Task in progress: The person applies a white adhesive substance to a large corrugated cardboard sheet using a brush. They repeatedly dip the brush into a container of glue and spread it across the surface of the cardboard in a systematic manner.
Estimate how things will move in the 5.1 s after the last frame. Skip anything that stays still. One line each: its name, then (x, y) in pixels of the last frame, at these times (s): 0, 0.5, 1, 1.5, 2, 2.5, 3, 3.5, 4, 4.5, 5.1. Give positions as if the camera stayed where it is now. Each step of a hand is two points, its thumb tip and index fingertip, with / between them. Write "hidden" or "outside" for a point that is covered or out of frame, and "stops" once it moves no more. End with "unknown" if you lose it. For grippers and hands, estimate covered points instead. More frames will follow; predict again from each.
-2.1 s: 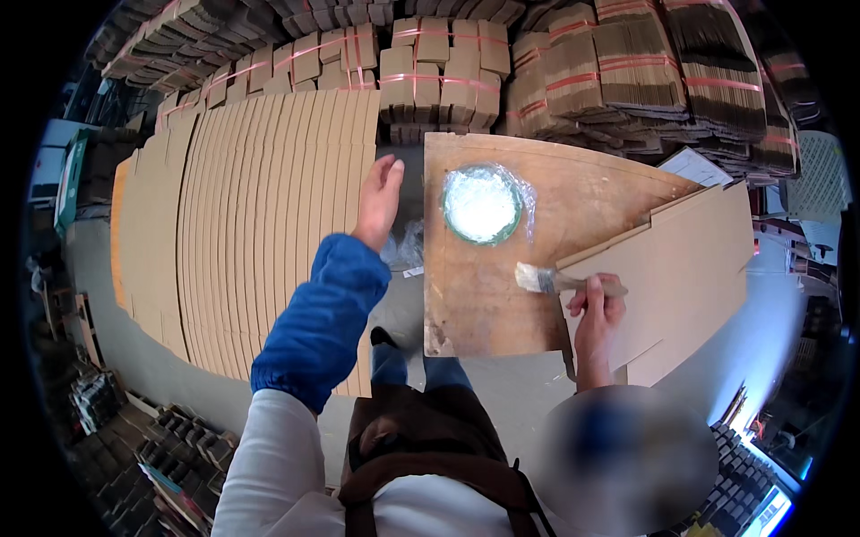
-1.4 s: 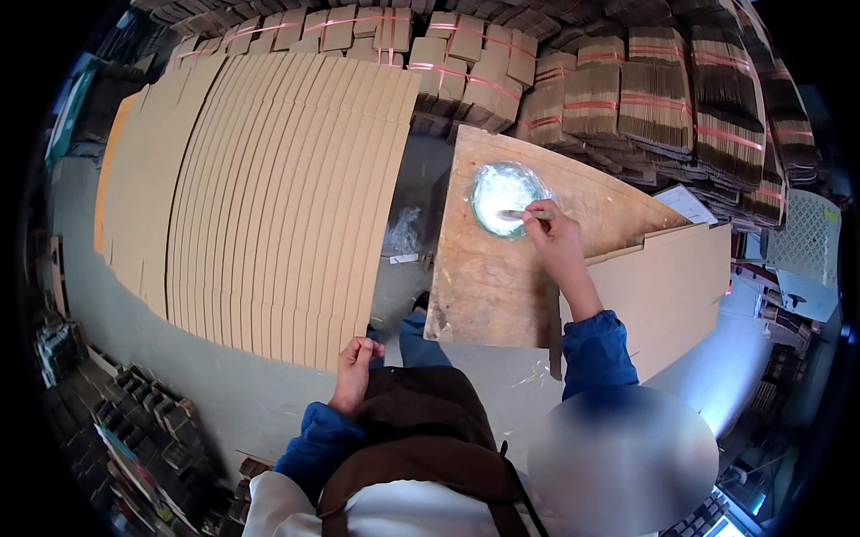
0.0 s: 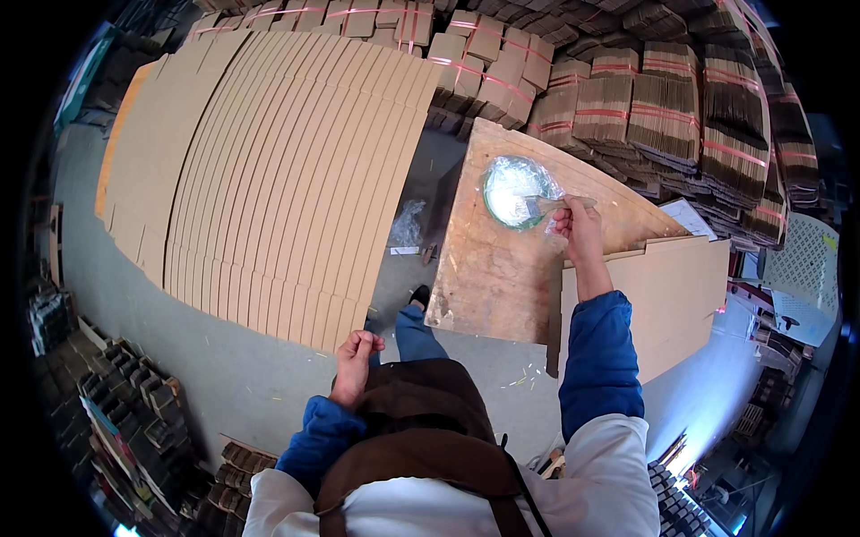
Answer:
wooden-handled glue brush: (554, 204) (549, 206) (552, 206) (546, 203) (543, 206) (554, 211) (538, 222) (561, 219) (573, 246) (452, 281) (363, 202)
left hand: (367, 333)/(375, 338) (367, 335)/(375, 342) (366, 338)/(374, 345) (364, 340)/(372, 346) (367, 337)/(374, 343) (370, 335)/(378, 342) (371, 335)/(379, 342) (378, 335)/(386, 340) (213, 237)/(214, 216) (228, 175)/(233, 148) (251, 192)/(263, 162)
right hand: (566, 196)/(559, 200) (564, 196)/(555, 201) (572, 201)/(564, 203) (557, 198)/(554, 199) (553, 198)/(551, 200) (570, 197)/(563, 206) (542, 224)/(538, 218) (580, 227)/(572, 226) (592, 262)/(578, 261) (480, 301)/(467, 287) (385, 204)/(382, 201)

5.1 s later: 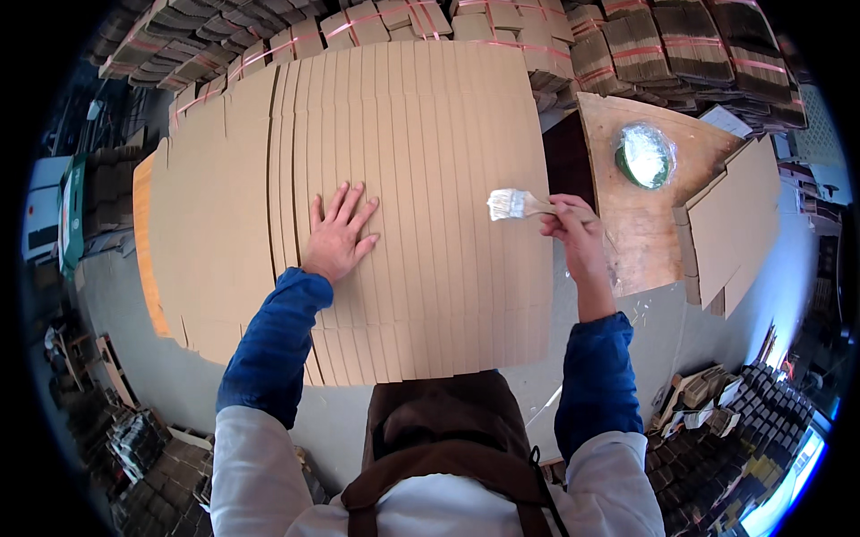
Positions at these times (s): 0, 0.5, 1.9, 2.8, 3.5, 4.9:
wooden-handled glue brush: (532, 207) (544, 196) (552, 262) (551, 263) (481, 224) (623, 145)
right hand: (561, 202)/(549, 200) (546, 190)/(548, 188) (548, 286)/(548, 273) (541, 286)/(544, 273) (481, 251)/(473, 235) (626, 138)/(623, 137)

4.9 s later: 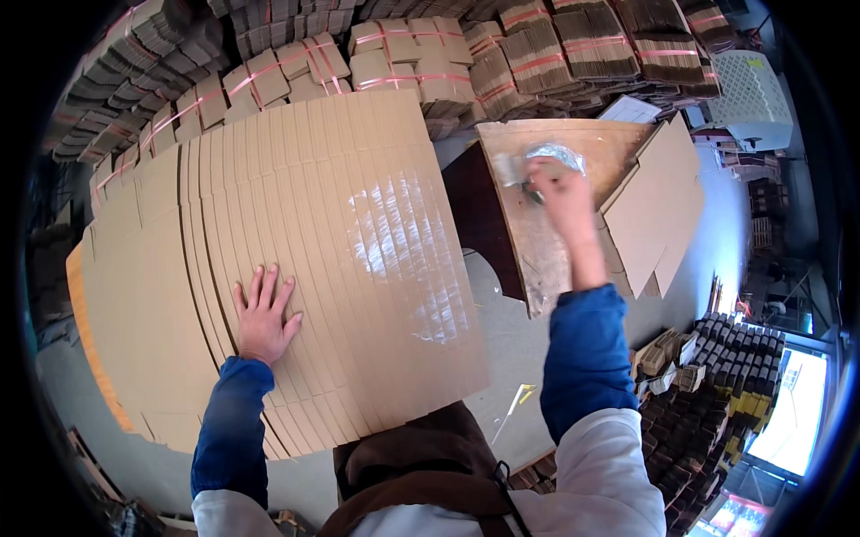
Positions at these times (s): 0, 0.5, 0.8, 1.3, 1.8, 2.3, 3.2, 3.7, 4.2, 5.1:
wooden-handled glue brush: (529, 176) (602, 179) (561, 110) (548, 124) (594, 150) (580, 196) (582, 194) (569, 190) (462, 164) (418, 148)
left hand: (297, 317)/(289, 279) (293, 317)/(286, 279) (288, 320)/(281, 282) (279, 329)/(274, 291) (280, 326)/(276, 287) (285, 322)/(278, 284) (285, 321)/(277, 283) (288, 320)/(281, 283) (299, 320)/(291, 281) (304, 320)/(295, 282)
right hand: (532, 170)/(529, 168) (619, 185)/(608, 178) (572, 118)/(564, 106) (546, 151)/(545, 134) (586, 159)/(592, 147) (587, 201)/(585, 193) (602, 191)/(591, 191) (606, 193)/(588, 189) (465, 165)/(464, 162) (418, 137)/(421, 145)

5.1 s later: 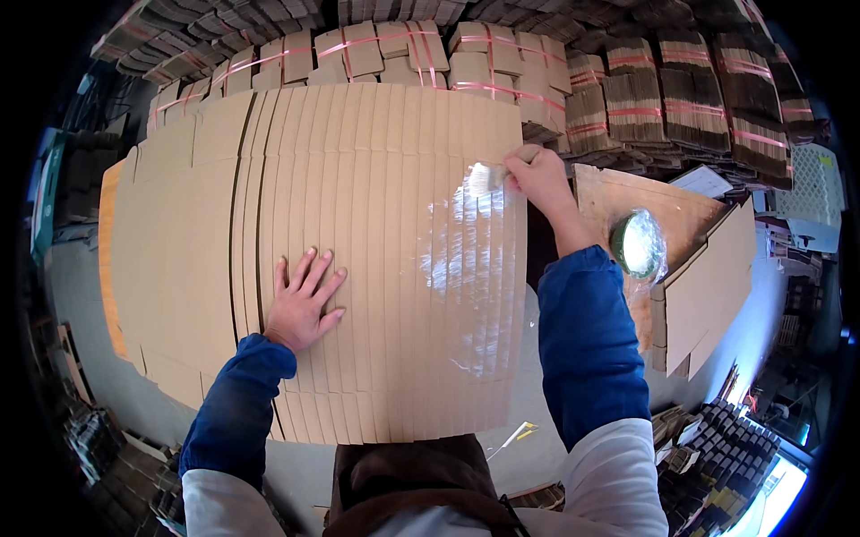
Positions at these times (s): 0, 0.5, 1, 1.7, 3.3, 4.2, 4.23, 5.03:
wooden-handled glue brush: (508, 170) (510, 170) (555, 184) (528, 241) (446, 468) (454, 399) (454, 397) (525, 385)
left hand: (340, 313)/(342, 272) (336, 313)/(339, 272) (336, 311)/(339, 272) (332, 310)/(337, 271) (332, 289)/(338, 253) unknown
right hand: (511, 159)/(511, 168) (525, 154)/(524, 165) (562, 170)/(561, 176) (530, 239)/(532, 239) (453, 510)/(440, 500) (457, 425)/(449, 409) (464, 420)/(459, 405) (521, 408)/(522, 394)

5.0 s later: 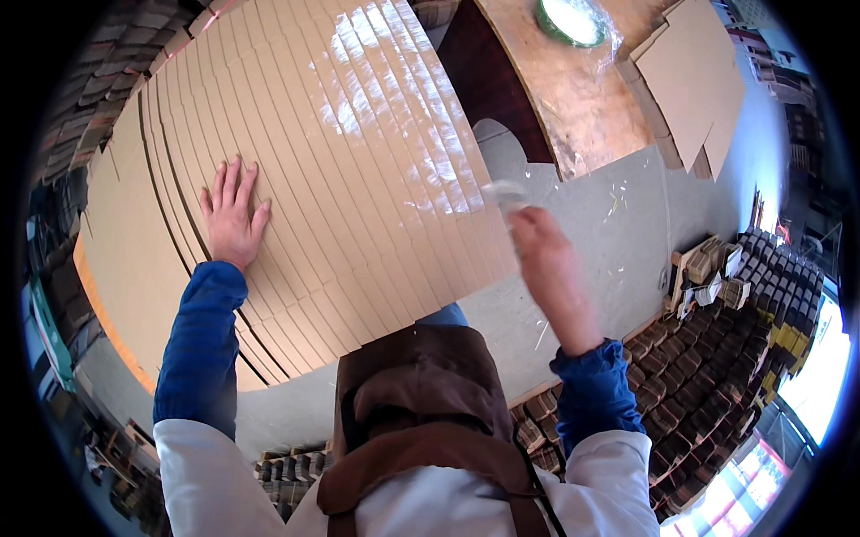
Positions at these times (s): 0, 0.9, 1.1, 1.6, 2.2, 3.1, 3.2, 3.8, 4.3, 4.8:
wooden-handled glue brush: (511, 204) (508, 128) (467, 132) (433, 88) (429, 13) outside (371, 7) (358, 7) (336, 13) (274, 63)
right hand: (519, 235)/(511, 216) (497, 157)/(495, 139) (477, 151)/(475, 135) (444, 108)/(443, 91) (428, 36)/(424, 28) (420, 9)/outside (381, 22)/(372, 10) (357, 14)/(351, 9) (336, 16)/(334, 13) (293, 61)/(296, 53)

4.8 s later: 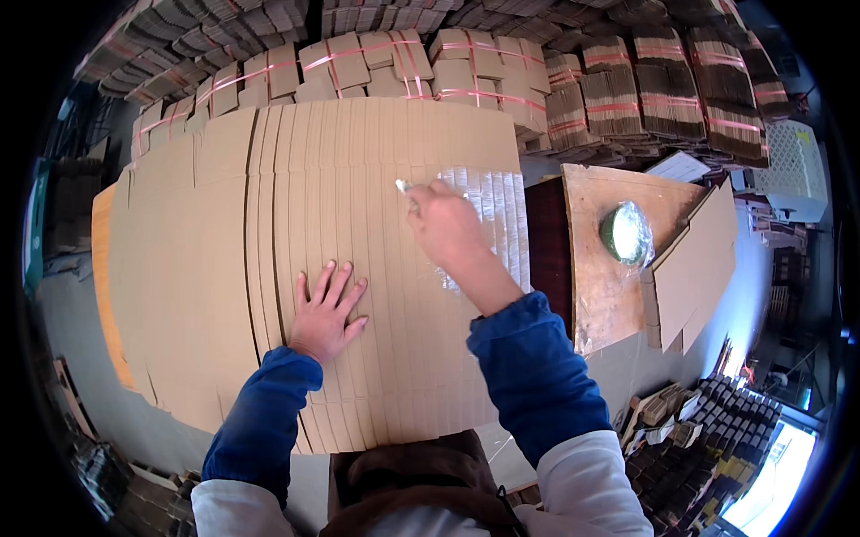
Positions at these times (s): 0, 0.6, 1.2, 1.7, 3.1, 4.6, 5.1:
wooden-handled glue brush: (411, 193) (458, 232) (508, 240) (538, 214) (494, 191) (530, 343) (531, 362)
right hand: (430, 204)/(433, 196) (476, 243)/(474, 231) (511, 251)/(512, 243) (535, 211)/(536, 208) (509, 199)/(509, 190) (516, 359)/(521, 349) (521, 376)/(526, 366)

